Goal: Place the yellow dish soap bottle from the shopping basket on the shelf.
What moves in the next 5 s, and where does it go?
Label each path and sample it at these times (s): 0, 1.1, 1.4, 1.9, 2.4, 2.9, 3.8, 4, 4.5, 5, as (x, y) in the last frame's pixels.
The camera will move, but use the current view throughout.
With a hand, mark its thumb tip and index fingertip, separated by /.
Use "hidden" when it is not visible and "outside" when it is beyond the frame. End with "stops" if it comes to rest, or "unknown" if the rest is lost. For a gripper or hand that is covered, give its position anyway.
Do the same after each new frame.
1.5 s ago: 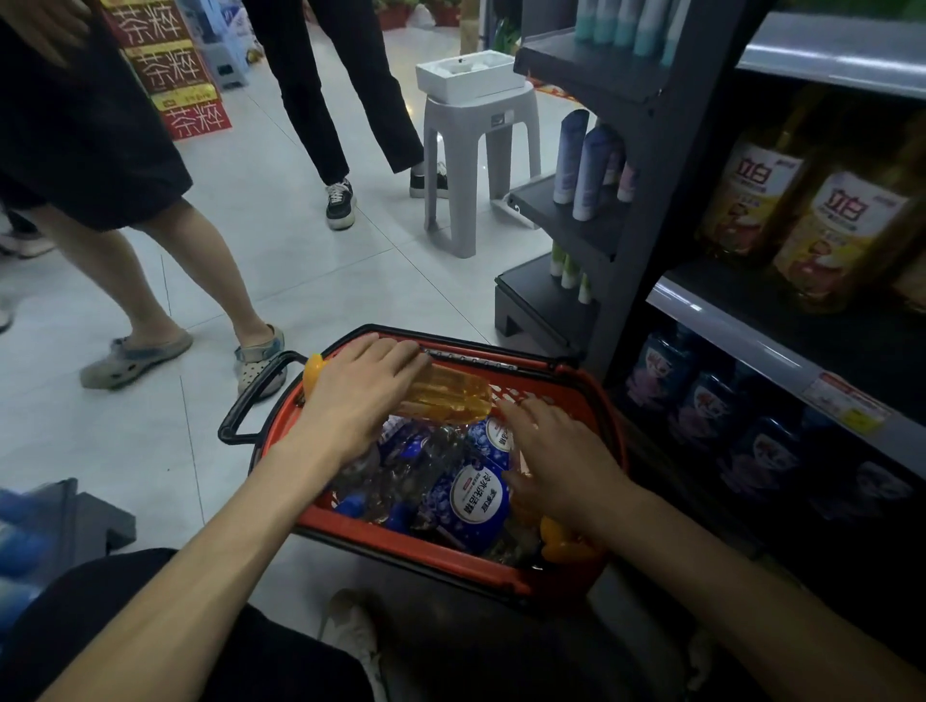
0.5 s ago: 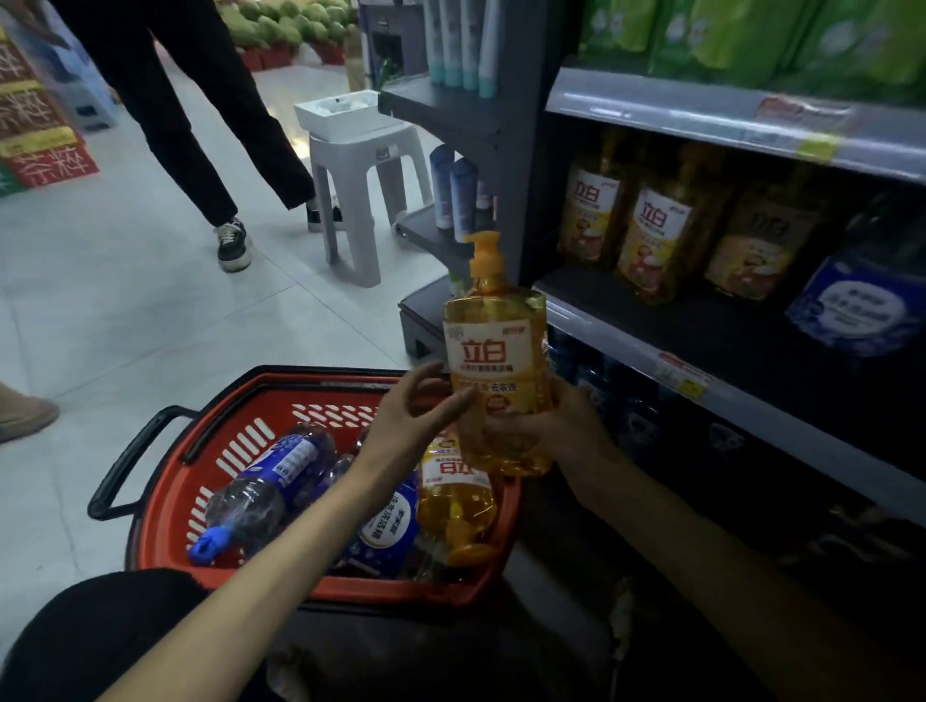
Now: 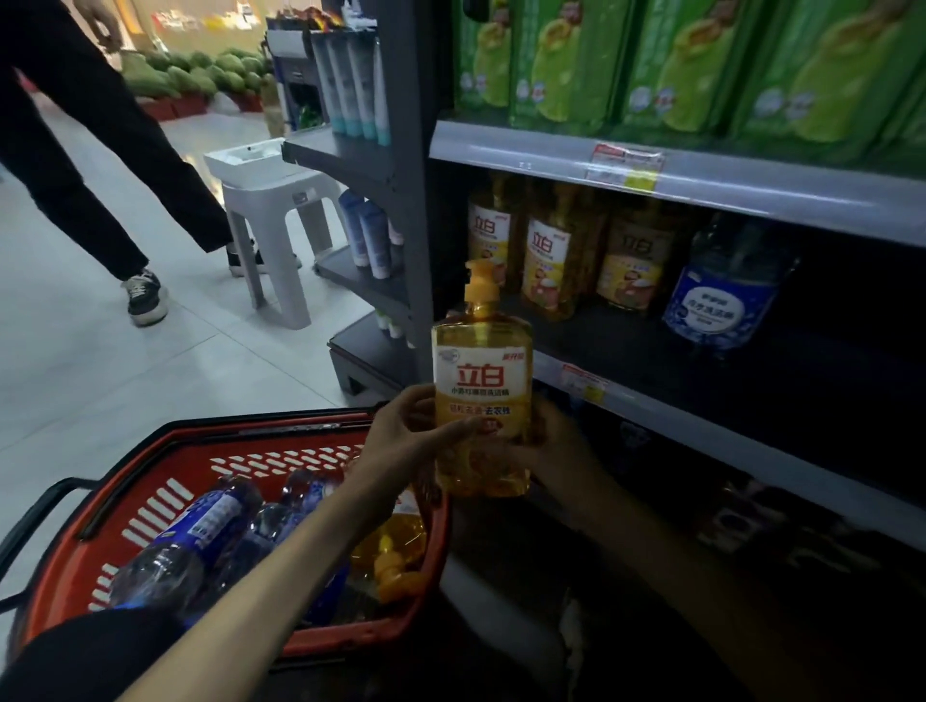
yellow dish soap pump bottle: (482, 394) (628, 285) (629, 277) (624, 273) stops
yellow dish soap pump bottle: (391, 536) (391, 536) (391, 536) (391, 536) (391, 536) (391, 536) (391, 536) (360, 509) (368, 502) (350, 481)
left hand: (471, 426)/(455, 393) (625, 309)/(592, 272) (626, 294)/(607, 263) (619, 292)/(605, 266) (609, 306)/(588, 286) (532, 365)/(519, 300) (338, 594)/(358, 509) (364, 573)/(388, 489) (366, 616)/(404, 487) (388, 527)/(367, 449)
right hand: (471, 441)/(493, 393) (604, 322)/(637, 299) (617, 309)/(645, 293) (615, 306)/(646, 286) (606, 317)/(649, 287) (556, 356)/(582, 304) (407, 540)/(396, 475) (426, 544)/(402, 489) (430, 540)/(421, 494) (456, 542)/(428, 486)

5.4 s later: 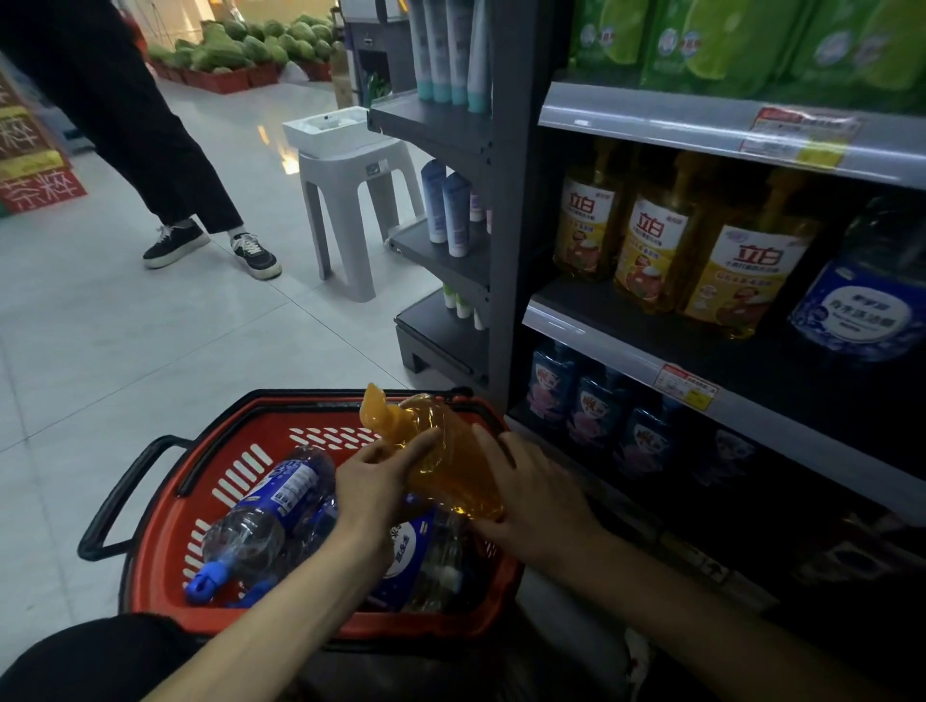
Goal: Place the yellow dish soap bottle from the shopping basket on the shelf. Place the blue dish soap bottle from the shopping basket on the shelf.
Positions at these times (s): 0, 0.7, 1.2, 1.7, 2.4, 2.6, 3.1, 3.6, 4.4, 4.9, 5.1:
yellow dish soap pump bottle: (446, 456) (522, 365) (591, 302) (614, 255) (597, 245) stops
red shopping basket: (326, 521) (326, 521) (326, 521) (326, 521) (326, 521) (326, 521) (326, 521) (326, 521) (360, 507) (367, 514) (398, 509)
left hand: (438, 438)/(416, 438) (490, 397)/(468, 359) (594, 318)/(580, 283) (618, 270)/(606, 235) (606, 258)/(580, 230) (606, 256)/(572, 230) (594, 291)/(563, 253) (510, 403)/(499, 338) (261, 537)/(222, 508) (276, 521)/(253, 507) (314, 504)/(294, 493)
right hand: (457, 519)/(474, 415) (502, 403)/(520, 380) (583, 337)/(635, 269) (612, 286)/(646, 244) (596, 272)/(642, 238) (597, 274)/(643, 241) (603, 300)/(633, 258) (544, 388)/(581, 313) (498, 523)/(480, 489) (517, 538)/(529, 542) (557, 557)/(567, 562)

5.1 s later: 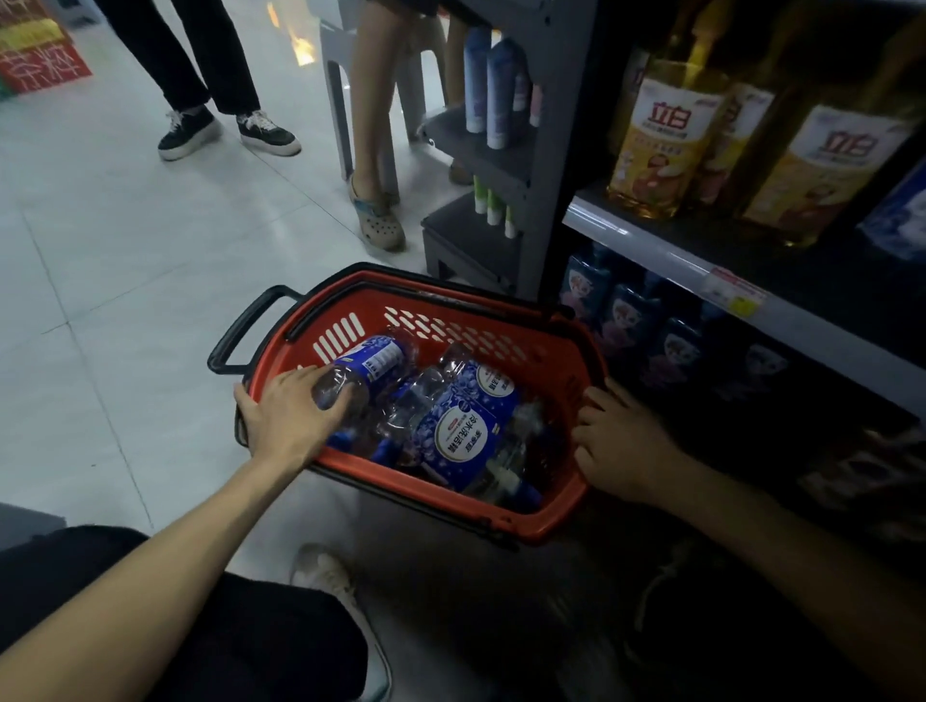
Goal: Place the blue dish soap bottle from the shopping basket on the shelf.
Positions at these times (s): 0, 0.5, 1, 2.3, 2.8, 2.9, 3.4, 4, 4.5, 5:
clear blue-label dish soap bottle: (459, 433) (459, 433) (507, 442) (513, 377) (647, 355) (676, 363) (886, 426) outside outside outside
red shopping basket: (422, 402) (457, 385) (449, 384) (442, 372) stops
left hand: (350, 381)/(329, 373) (419, 413)/(403, 392) (519, 457)/(536, 396) (514, 449)/(507, 334) (708, 397)/(672, 361) (751, 401)/(710, 363) outside outside outside outside
right hand: (579, 443)/(586, 451) (634, 479)/(631, 457) (621, 506)/(615, 452) (608, 489)/(614, 468) (673, 447)/(688, 375) (684, 470)/(719, 381) (881, 499)/outside outside outside outside

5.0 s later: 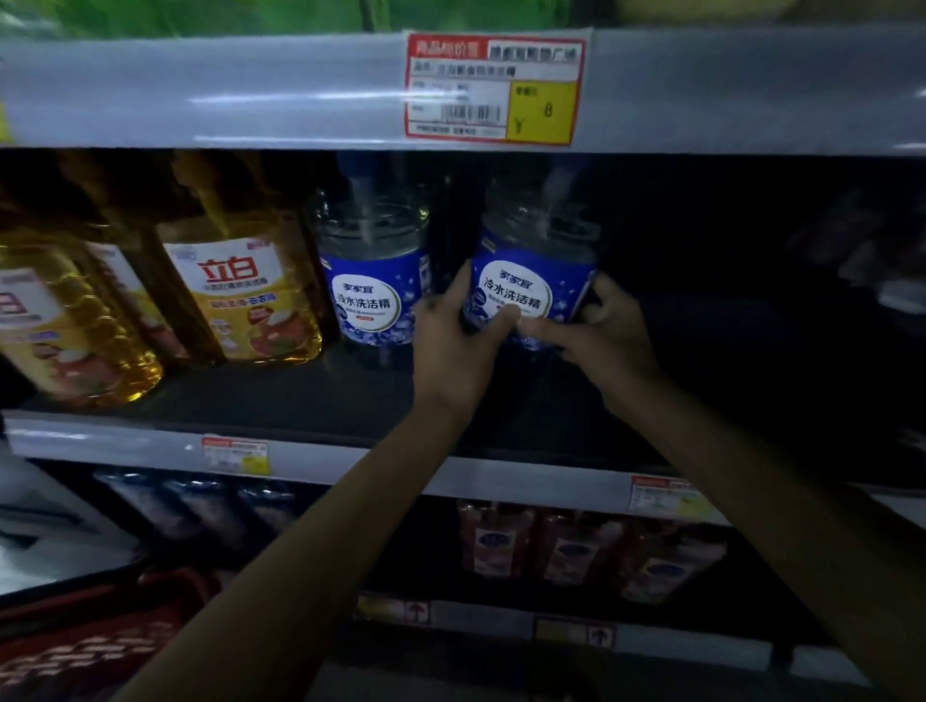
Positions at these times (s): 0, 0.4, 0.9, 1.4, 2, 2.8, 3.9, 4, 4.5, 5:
clear blue-label dish soap bottle: (530, 282) (511, 257) stops
left hand: (519, 301)/(486, 260) (517, 281)/(494, 269) (522, 305)/(485, 269) (516, 364)/(490, 313) (233, 588)/(222, 339) outside outside outside outside outside
right hand: (518, 330)/(551, 281) (509, 292)/(529, 272) (517, 310)/(554, 276) (519, 347)/(547, 297) (271, 559)/(378, 337) outside outside outside outside outside

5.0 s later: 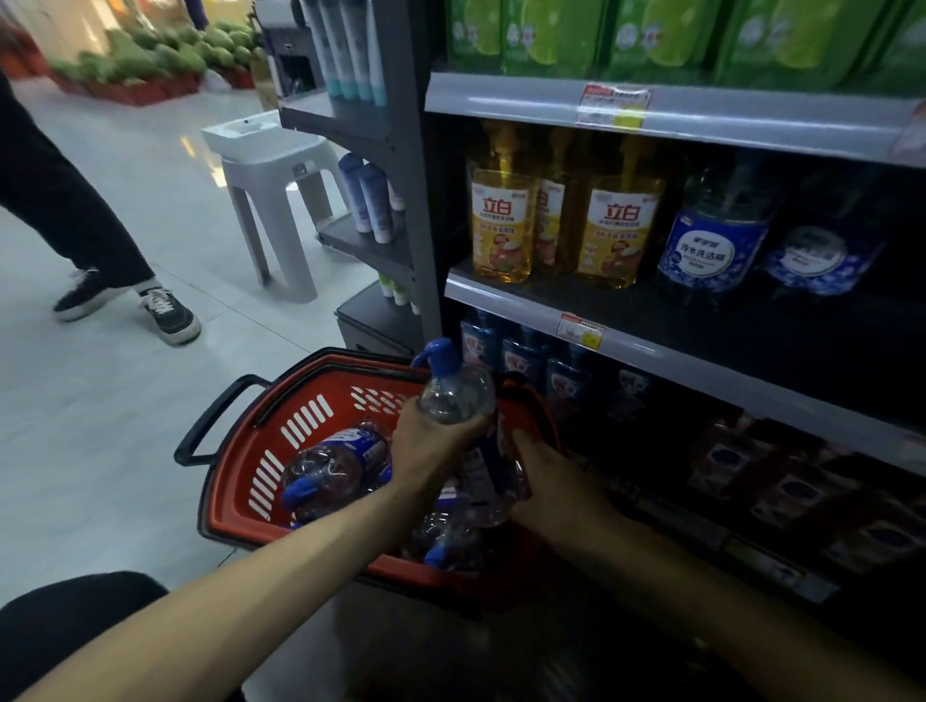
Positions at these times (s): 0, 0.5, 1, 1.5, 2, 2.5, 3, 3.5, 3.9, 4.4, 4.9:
clear blue-label dish soap bottle: (470, 441) (577, 371) (707, 401) (797, 405) (857, 347) (823, 308) (814, 280) (806, 270) stops
left hand: (492, 419)/(459, 402) (589, 349)/(567, 316) (770, 362)/(726, 330) (892, 354)/(861, 313) (862, 350)/(842, 303) (812, 321)/(807, 288) (791, 307)/(787, 263) (817, 286)/(787, 252) (826, 294)/(777, 263) (823, 299)/(783, 263) (786, 346)/(766, 291)
right hand: (482, 506)/(492, 429) (568, 417)/(590, 333) (755, 480)/(718, 375) (788, 475)/(804, 390) (839, 386)/(848, 353) (801, 343)/(832, 313) (791, 314)/(867, 281) (800, 297)/(864, 263) (804, 309)/(858, 264) (810, 307)/(876, 265) (805, 357)/(853, 310)

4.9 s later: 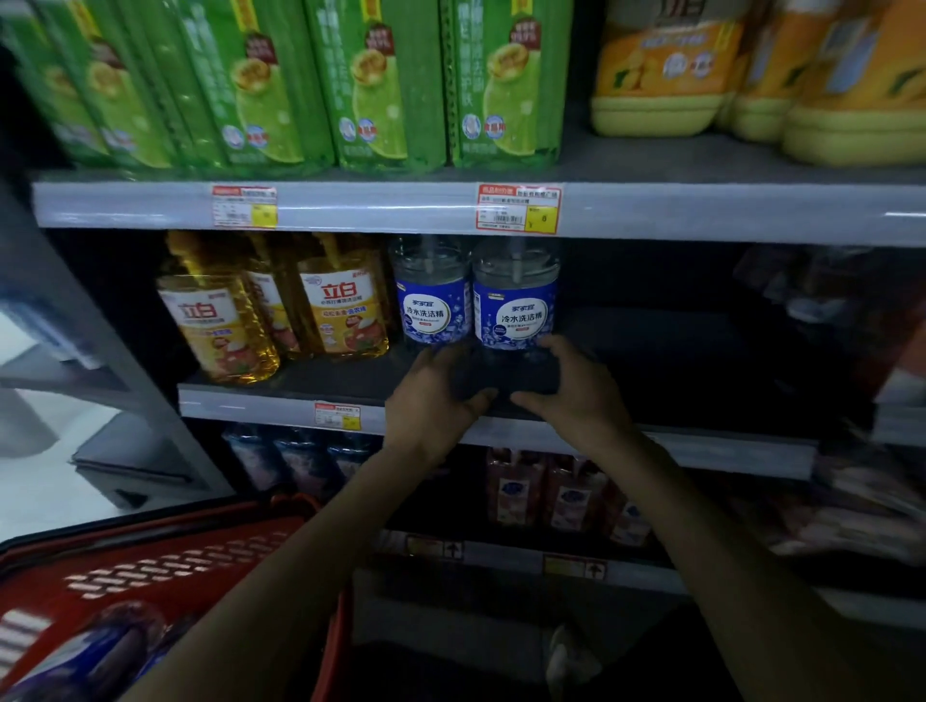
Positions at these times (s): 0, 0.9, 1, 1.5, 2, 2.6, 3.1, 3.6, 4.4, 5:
clear blue-label dish soap bottle: (87, 663) (87, 663) (87, 663) (87, 663) (97, 672) (106, 664) (54, 694) (178, 652) (272, 553) (405, 471)
left hand: (493, 391)/(469, 343) (188, 660)/(178, 564) (158, 700)/(153, 607) outside outside/(33, 679) outside/(35, 691) outside (57, 689)/(86, 674) (65, 530)/(145, 572) (385, 520)/(351, 448)
right hand: (511, 396)/(536, 342) (272, 634)/(285, 496) (265, 665)/(261, 538) outside/(263, 667) outside/(221, 686) outside/(186, 663) outside/(154, 648) outside/(119, 580) outside/(233, 545) (345, 544)/(389, 463)

